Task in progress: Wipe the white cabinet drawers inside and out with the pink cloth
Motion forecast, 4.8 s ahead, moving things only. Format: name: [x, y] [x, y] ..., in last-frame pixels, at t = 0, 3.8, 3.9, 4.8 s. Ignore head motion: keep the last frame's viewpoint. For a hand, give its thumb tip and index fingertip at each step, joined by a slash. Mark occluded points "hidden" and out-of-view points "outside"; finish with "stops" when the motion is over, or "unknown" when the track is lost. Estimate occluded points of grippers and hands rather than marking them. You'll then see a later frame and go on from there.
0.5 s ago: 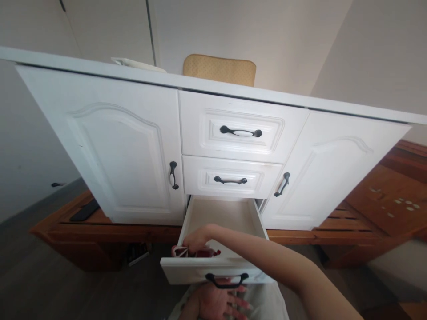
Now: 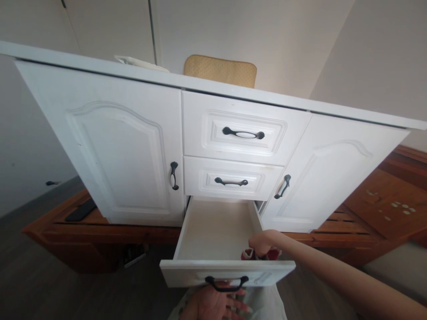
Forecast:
pink and white cloth: [260, 254] [194, 222] [215, 227] [259, 226]
left hand: [228, 285]/[243, 297] [230, 272]/[224, 255] [227, 274]/[220, 254] [230, 273]/[220, 251]
right hand: [261, 259]/[261, 260] [196, 227]/[191, 224] [216, 230]/[211, 226] [257, 228]/[258, 224]

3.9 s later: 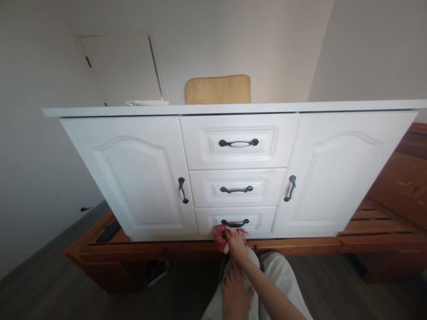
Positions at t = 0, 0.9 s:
pink and white cloth: [228, 236] [270, 231]
right hand: [229, 240]/[224, 236] [268, 233]/[269, 229]

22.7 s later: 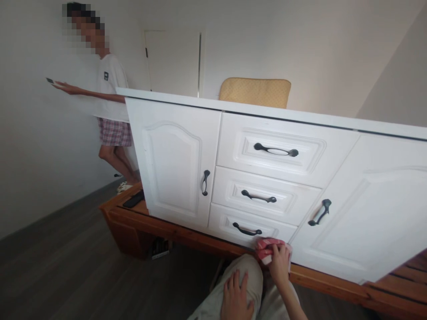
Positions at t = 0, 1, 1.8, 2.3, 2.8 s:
pink and white cloth: [271, 249] [283, 304] stops
white drawer with black handle: [260, 196] [260, 196] [257, 195] [257, 195] [260, 232]
left hand: [255, 304]/[247, 273] [248, 294]/[246, 276] [265, 202]/[264, 200] [265, 203]/[264, 200] [265, 254]/[273, 247]
right hand: [271, 254]/[269, 247] [288, 302]/[288, 299] [295, 304]/[288, 294] [299, 305]/[291, 296] [300, 306]/[292, 296]

